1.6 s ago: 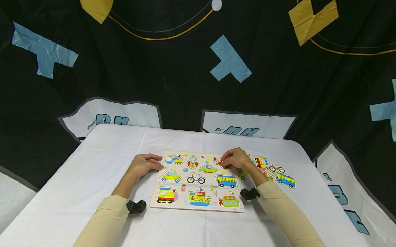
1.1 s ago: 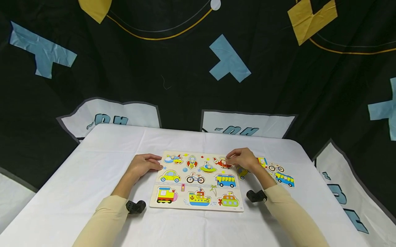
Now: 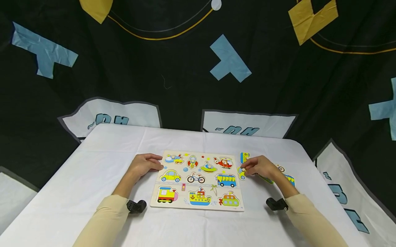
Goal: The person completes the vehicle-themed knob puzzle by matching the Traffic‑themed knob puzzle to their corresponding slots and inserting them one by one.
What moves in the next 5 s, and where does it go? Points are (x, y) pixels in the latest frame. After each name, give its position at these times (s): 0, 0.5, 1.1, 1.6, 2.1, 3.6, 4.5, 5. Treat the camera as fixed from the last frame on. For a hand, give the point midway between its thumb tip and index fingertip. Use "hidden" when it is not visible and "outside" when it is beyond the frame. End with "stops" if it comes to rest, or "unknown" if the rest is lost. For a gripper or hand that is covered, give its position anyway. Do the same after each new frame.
yellow car puzzle piece: (242, 173) (242, 173) (242, 171) (237, 169) (221, 168) (171, 176) stops
right hand: (237, 169) (237, 170) (238, 169) (231, 166) (217, 166) (168, 174) stops

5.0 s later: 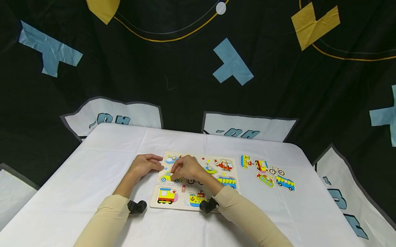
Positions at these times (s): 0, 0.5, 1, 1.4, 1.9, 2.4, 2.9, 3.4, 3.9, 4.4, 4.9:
bicycle puzzle piece: (277, 171) (277, 171) (277, 171) (277, 171) (277, 171) (277, 171) (277, 171) (277, 171) (277, 170) (265, 167) (246, 166)
right hand: (168, 174) (186, 163) (213, 155) (232, 152) (256, 155) (268, 162) (268, 166) (268, 168) (269, 167) (257, 164) (238, 164)

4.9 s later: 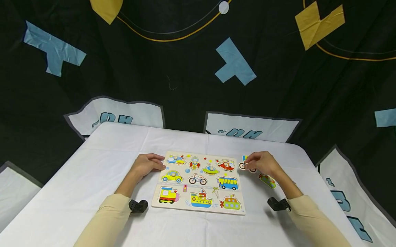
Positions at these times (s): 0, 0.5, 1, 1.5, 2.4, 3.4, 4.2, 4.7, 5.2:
bicycle puzzle piece: (247, 167) (228, 168) (215, 173) (204, 178) (197, 180) stops
right hand: (239, 164) (221, 166) (207, 172) (197, 177) (190, 179) (210, 166) (250, 160) (268, 163) (279, 172)

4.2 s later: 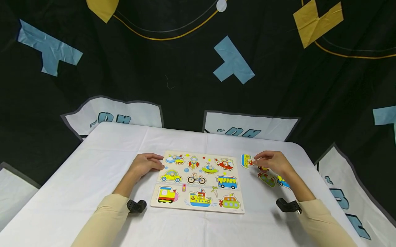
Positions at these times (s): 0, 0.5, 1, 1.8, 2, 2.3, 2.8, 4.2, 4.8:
blue bus puzzle piece: (284, 182) (284, 182) (284, 182) (286, 182) (287, 182) (287, 182) (285, 180) (250, 175) (232, 180)
right hand: (248, 160) (267, 162) (278, 171) (279, 179) (279, 179) (279, 179) (278, 177) (243, 173) (226, 178)

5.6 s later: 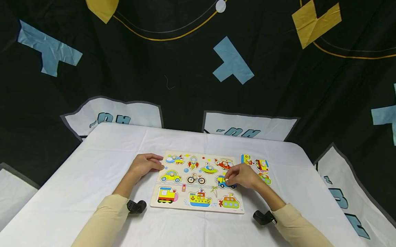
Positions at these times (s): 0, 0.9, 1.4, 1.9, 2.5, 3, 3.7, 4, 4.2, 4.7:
yellow and red train puzzle piece: (262, 165) (262, 165) (262, 165) (262, 165) (262, 165) (261, 163) (258, 161) (252, 160) (248, 160) (233, 162)
right hand: (221, 181) (223, 177) (243, 158) (255, 159) (257, 165) (257, 163) (255, 160) (248, 159) (243, 159) (229, 161)

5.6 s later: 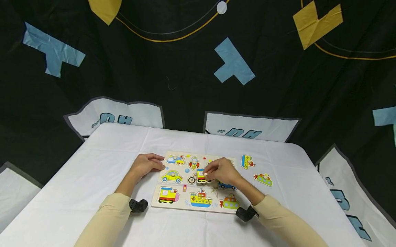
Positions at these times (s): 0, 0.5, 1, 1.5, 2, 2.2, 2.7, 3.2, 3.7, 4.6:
yellow and red train puzzle piece: (204, 176) (188, 187) (176, 194) (169, 196) stops
right hand: (200, 175) (184, 186) (173, 193) (166, 195) (163, 196) (163, 196) (163, 196) (174, 183) (197, 166) (239, 152)

